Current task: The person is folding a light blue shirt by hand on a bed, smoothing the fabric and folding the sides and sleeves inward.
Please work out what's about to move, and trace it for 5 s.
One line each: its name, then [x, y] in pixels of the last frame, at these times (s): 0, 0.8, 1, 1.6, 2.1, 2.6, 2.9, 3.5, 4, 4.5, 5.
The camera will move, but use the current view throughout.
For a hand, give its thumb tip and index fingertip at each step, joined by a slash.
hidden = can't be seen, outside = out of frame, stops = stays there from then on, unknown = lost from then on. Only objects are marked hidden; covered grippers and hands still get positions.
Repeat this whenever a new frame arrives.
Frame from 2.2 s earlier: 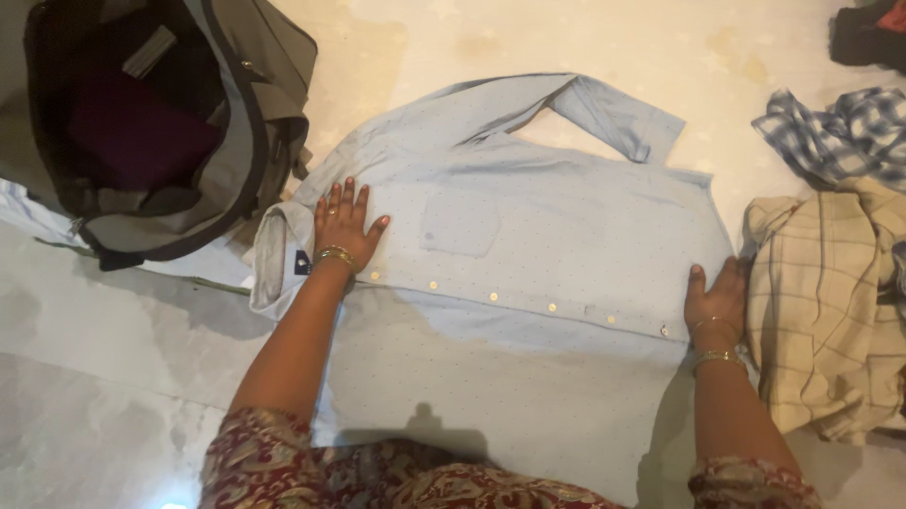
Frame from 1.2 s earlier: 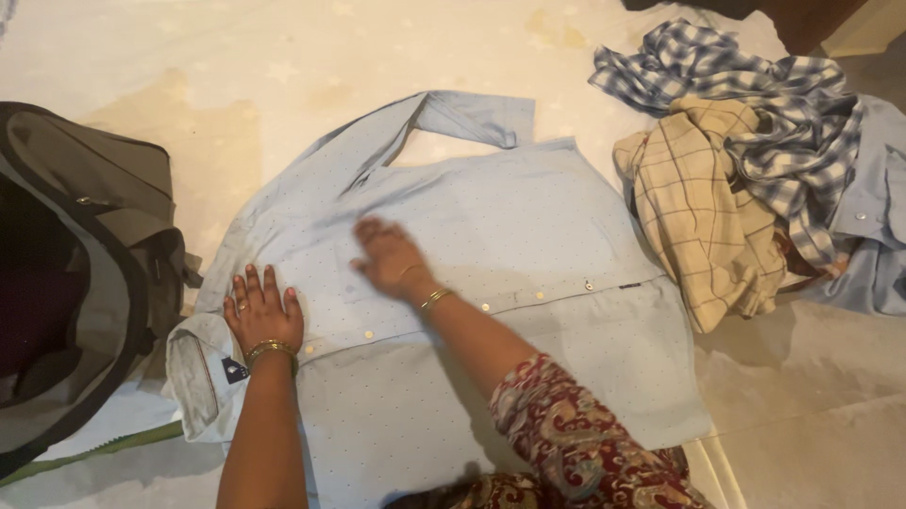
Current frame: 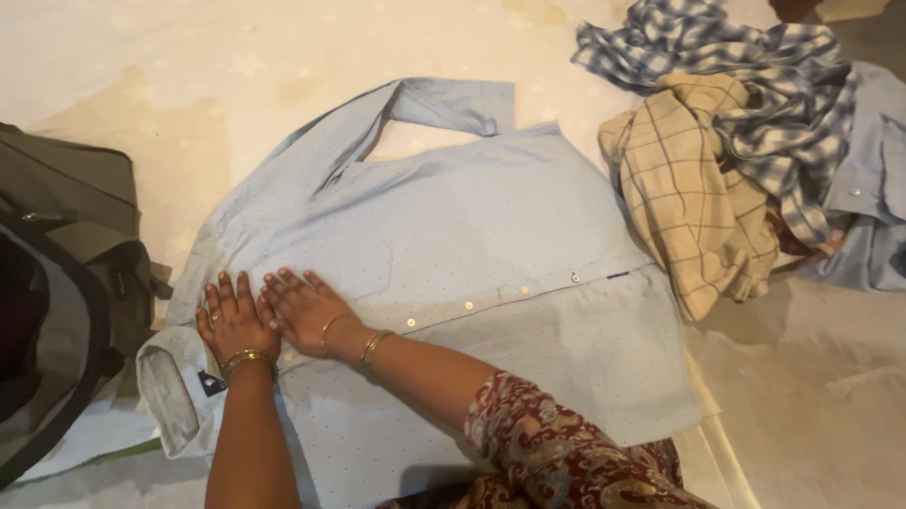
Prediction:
right hand: [272, 325]/[264, 285] [568, 193]/[593, 167] [577, 197]/[603, 175] [367, 257]/[388, 218] [395, 268]/[391, 231] [581, 220]/[600, 194] [491, 218]/[516, 192] [395, 220]/[403, 187] [551, 173]/[574, 150] [499, 221]/[529, 195] [342, 312]/[344, 268]

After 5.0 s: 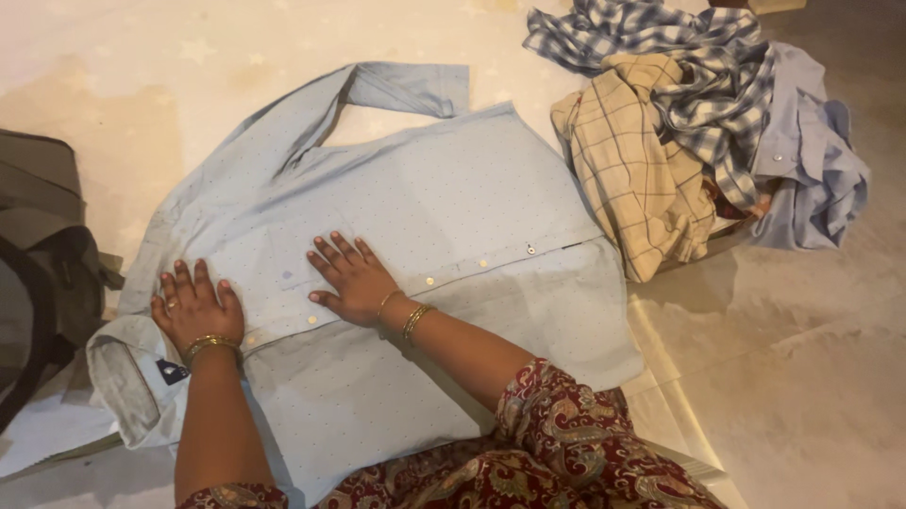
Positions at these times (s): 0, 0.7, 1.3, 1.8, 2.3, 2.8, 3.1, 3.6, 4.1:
left hand: [223, 285]/[199, 262] [221, 291]/[195, 269] [220, 291]/[195, 268] [229, 279]/[200, 260] [456, 255]/[449, 266] [450, 255]/[444, 262] [442, 248]/[439, 254] [459, 259]/[446, 262] [432, 233]/[435, 238]
right hand: [313, 297]/[314, 254] [413, 245]/[424, 210] [526, 205]/[547, 178] [545, 204]/[559, 184] [544, 203]/[553, 186] [538, 205]/[544, 185] [533, 208]/[542, 183] [530, 220]/[539, 193] [529, 222]/[538, 195]

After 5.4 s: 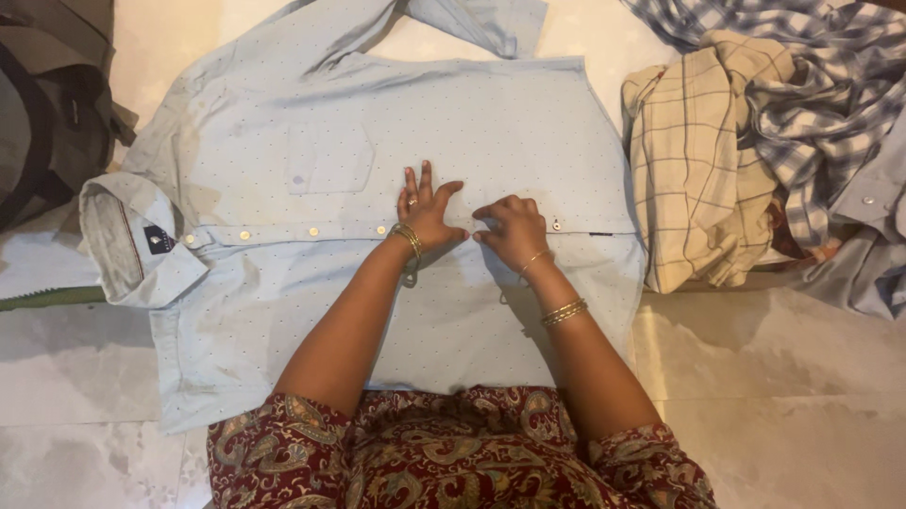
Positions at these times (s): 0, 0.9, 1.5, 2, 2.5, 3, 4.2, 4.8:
left hand: [466, 241]/[459, 185] [464, 237]/[461, 223] [464, 238]/[462, 220] [469, 242]/[460, 219] [470, 242]/[460, 219] [469, 242]/[460, 219] [462, 222]/[437, 171] [462, 221]/[436, 171]
right hand: [478, 238]/[477, 219] [470, 222]/[472, 218] [493, 198]/[491, 202] [472, 222]/[473, 221] [477, 222]/[478, 214] [481, 219]/[484, 212] [476, 227]/[472, 212] [472, 223]/[473, 211]

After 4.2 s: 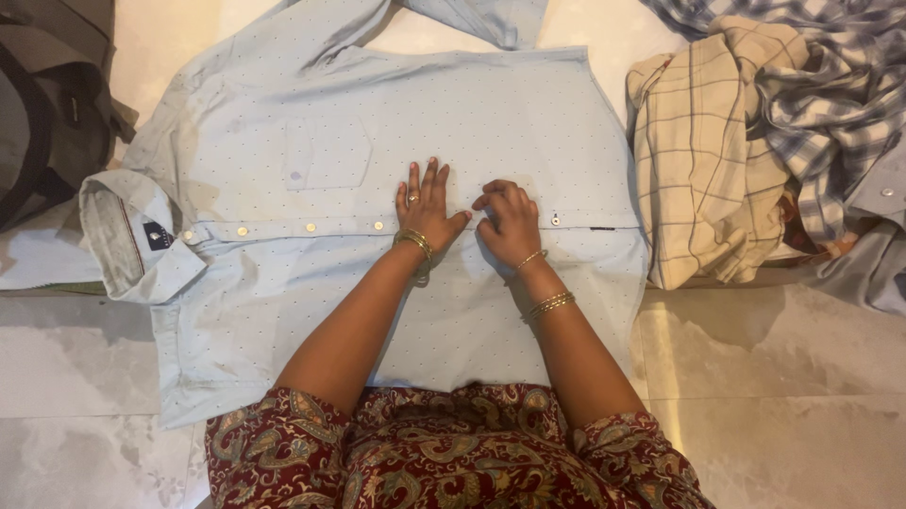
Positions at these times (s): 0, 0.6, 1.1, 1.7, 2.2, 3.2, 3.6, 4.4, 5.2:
left hand: [468, 218]/[443, 166] [469, 218]/[443, 166] [469, 207]/[445, 167] [469, 219]/[448, 168] [471, 218]/[450, 169] [474, 221]/[451, 170] [472, 222]/[450, 168] [444, 227]/[421, 172] [198, 280]/[118, 236]
right hand: [483, 224]/[478, 208] [479, 220]/[480, 208] [477, 216]/[480, 211] [479, 215]/[481, 211] [477, 215]/[480, 212] [474, 213]/[476, 210] [471, 206]/[483, 192] [547, 192]/[580, 162] [593, 244]/[635, 197]

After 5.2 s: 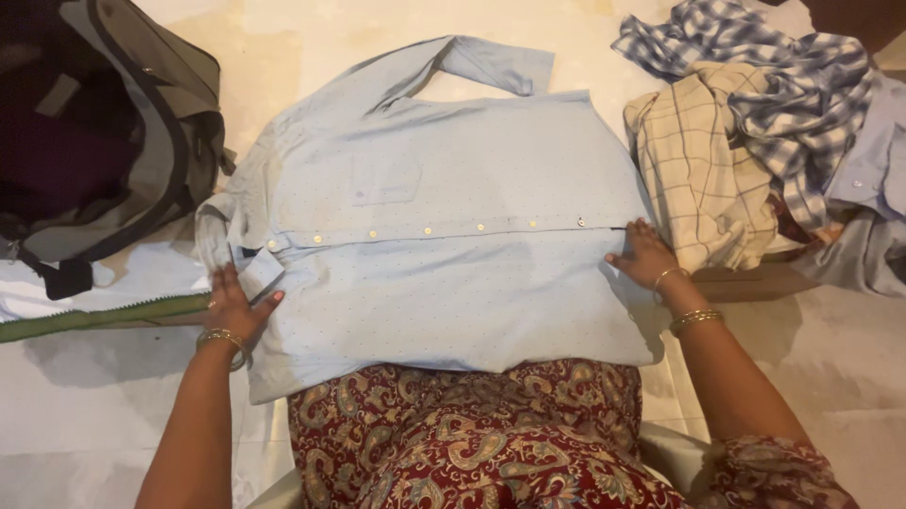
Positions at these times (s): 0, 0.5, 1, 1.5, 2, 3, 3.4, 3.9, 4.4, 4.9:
light blue dotted button-up shirt: [436, 229] [438, 237] [428, 242] [515, 482] [468, 424] [403, 4] [402, 54] [403, 108] [398, 114] [407, 121]
left hand: [280, 297]/[221, 262] [272, 314]/[245, 323] [94, 273]/[107, 289] outside/[26, 85] outside [343, 199]/[325, 198] [316, 247]/[313, 235] [321, 263]/[307, 233] [315, 196]/[279, 177] [303, 199]/[255, 177]
right hand: [604, 256]/[632, 216] [623, 288]/[645, 293] [758, 163]/[778, 175] [799, 54]/[774, 85] outside/[774, 5] [576, 195]/[572, 189] [581, 198]/[576, 192] [557, 174]/[551, 174] [536, 123]/[513, 134] [599, 126]/[593, 121]

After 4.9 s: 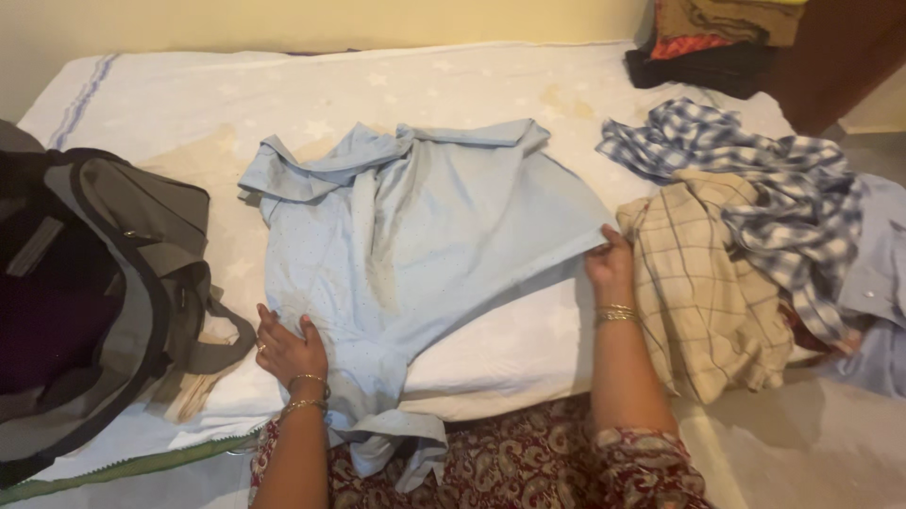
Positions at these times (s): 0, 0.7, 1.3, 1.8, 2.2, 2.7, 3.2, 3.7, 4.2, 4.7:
light blue dotted button-up shirt: [411, 240] [431, 252] [476, 442] [414, 142] [402, 240] [456, 274] [437, 282] [430, 287] [429, 287] [420, 286]
left hand: [307, 321]/[258, 306] [333, 372]/[316, 380] [59, 397]/[73, 388] outside [133, 358]/[157, 356] [295, 352]/[271, 339] [233, 313]/[224, 319] [251, 362]/[241, 375] [241, 376]/[206, 376] [376, 323]/[368, 299]
right hand: [602, 222]/[595, 215] [632, 290]/[632, 288] [805, 273]/[790, 266] [844, 94]/[831, 110] [717, 206]/[710, 215] [643, 313]/[648, 322] [640, 319]/[662, 307] [634, 309]/[660, 320] [637, 312]/[671, 303] [375, 328]/[377, 287]

